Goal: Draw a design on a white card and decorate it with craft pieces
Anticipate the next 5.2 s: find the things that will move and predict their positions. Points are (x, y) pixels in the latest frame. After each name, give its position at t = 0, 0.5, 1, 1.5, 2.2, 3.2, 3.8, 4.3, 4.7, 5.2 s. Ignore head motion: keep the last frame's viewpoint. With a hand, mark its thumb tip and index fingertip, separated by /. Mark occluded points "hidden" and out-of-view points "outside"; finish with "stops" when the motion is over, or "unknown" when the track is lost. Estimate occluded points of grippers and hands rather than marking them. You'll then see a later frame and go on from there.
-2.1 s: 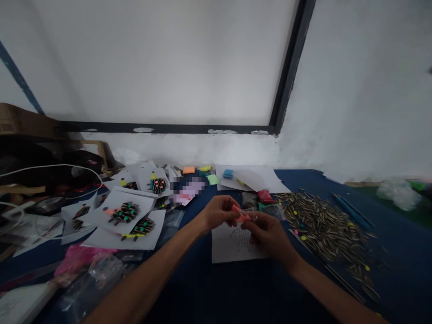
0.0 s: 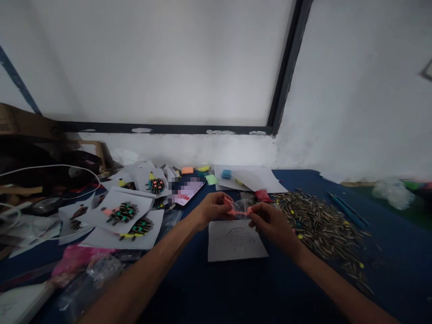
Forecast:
left hand: (238, 208)/(233, 203) (238, 209)/(235, 204) (241, 209)/(236, 205) (243, 211)/(236, 206) (245, 213)/(237, 211) (249, 219)/(239, 213) (247, 220)/(237, 212) (242, 208)/(236, 204) (241, 207)/(237, 201) (240, 201)/(237, 207)
right hand: (247, 212)/(249, 215) (252, 215)/(249, 214) (247, 218)/(249, 220) (250, 217)/(251, 220) (244, 221)/(241, 219) (246, 218)/(243, 221) (247, 216)/(249, 220) (255, 209)/(253, 213) (253, 209)/(250, 214) (249, 207)/(260, 219)

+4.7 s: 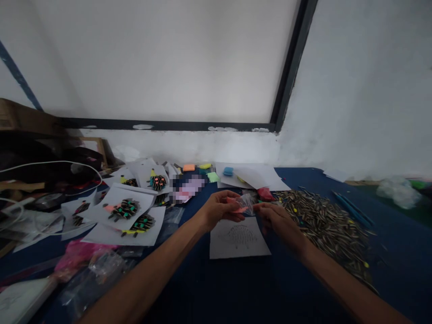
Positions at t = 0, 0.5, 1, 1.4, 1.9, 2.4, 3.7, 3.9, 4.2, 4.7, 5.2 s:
small clear bag of orange-pink clay: (244, 208) (241, 210) (230, 218) (218, 205) (221, 206) hidden hidden hidden hidden (216, 202) (216, 202)
left hand: (244, 205)/(239, 198) (243, 199)/(239, 205) (241, 199)/(238, 206) (218, 192)/(217, 186) (221, 204)/(224, 195) (230, 217)/(229, 218) (253, 216)/(252, 219) (252, 216)/(247, 219) (252, 216)/(245, 223) (242, 210)/(241, 215) (242, 214)/(244, 217)
right hand: (256, 207)/(253, 212) (252, 205)/(263, 217) (248, 215)/(248, 218) (249, 216)/(250, 216) (248, 235)/(248, 242) (248, 220)/(244, 218) (248, 216)/(246, 219) (248, 216)/(245, 218) (248, 219)/(247, 223) (252, 231)/(248, 230) (246, 234)/(247, 240)

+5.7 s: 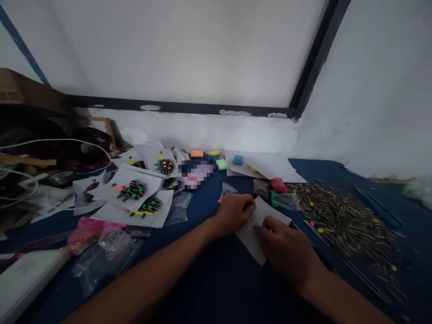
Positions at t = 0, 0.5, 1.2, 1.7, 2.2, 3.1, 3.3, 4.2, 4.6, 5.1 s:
right hand: (266, 234)/(259, 237) (262, 246)/(253, 242) (254, 246)/(244, 248) (262, 247)/(253, 243) (256, 250)/(248, 241) (273, 230)/(265, 230) (267, 238)/(259, 235) (265, 248)/(256, 234) (262, 239)/(257, 235) (262, 236)/(254, 227)

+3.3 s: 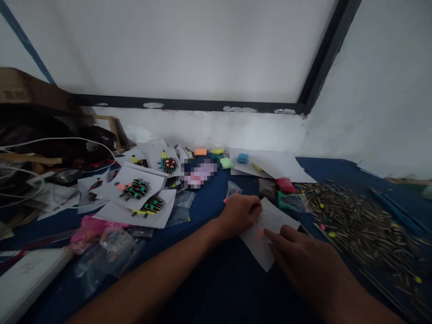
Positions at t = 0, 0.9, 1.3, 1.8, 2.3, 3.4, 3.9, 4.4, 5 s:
right hand: (274, 242)/(265, 239) (272, 252)/(262, 237) (268, 243)/(263, 238) (268, 240)/(259, 230) (272, 225)/(262, 227) (270, 237)/(259, 229) (272, 231)/(267, 232) (268, 248)/(262, 237) (274, 254)/(262, 244)

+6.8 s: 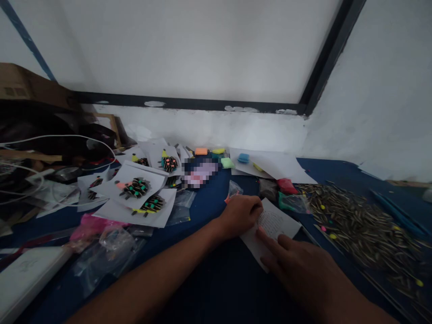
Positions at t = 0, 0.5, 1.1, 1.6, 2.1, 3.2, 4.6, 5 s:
white card with a drawing: (269, 229) (269, 229) (269, 229) (269, 229) (267, 237) (265, 245) (263, 257) (263, 257)
small flat piece of orange-pink clay: (261, 231) (260, 234) (254, 244) (246, 256) stops
left hand: (261, 209)/(263, 213) (261, 209)/(263, 213) (261, 209)/(263, 213) (260, 208)/(263, 211) (260, 201)/(264, 205) (254, 203)/(256, 206) (264, 195)/(264, 201) (265, 198)/(268, 194)
right hand: (270, 254)/(257, 233) (268, 250)/(258, 233) (267, 242)/(257, 233) (290, 220)/(281, 213) (280, 228)/(274, 223) (284, 225)/(278, 217) (275, 238)/(277, 247) (282, 221)/(275, 214)

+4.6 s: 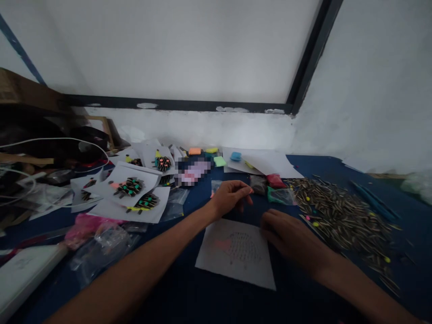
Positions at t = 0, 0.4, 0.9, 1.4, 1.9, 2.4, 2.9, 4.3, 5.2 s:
white card with a drawing: (236, 251) (236, 251) (236, 251) (236, 251) (234, 247) (241, 245) (250, 247) stops
small lump of orange-pink clay: (251, 191) (253, 192) (257, 199) (261, 209) (249, 191) (246, 189) (246, 195) hidden hidden
left hand: (253, 189)/(253, 194) (253, 191)/(256, 188) (268, 209)/(277, 200) (266, 211)/(265, 216) (248, 189)/(248, 196) (247, 188)/(245, 194) (250, 195)/(246, 191) (248, 189)/(251, 194) (257, 189)/(256, 196)
right hand: (264, 228)/(265, 236) (269, 211)/(263, 206) (265, 210)/(261, 215) (264, 211)/(257, 209) (240, 246)/(228, 244) (247, 224)/(239, 221) (272, 204)/(267, 204) (261, 186)/(255, 187) (275, 183)/(270, 181)

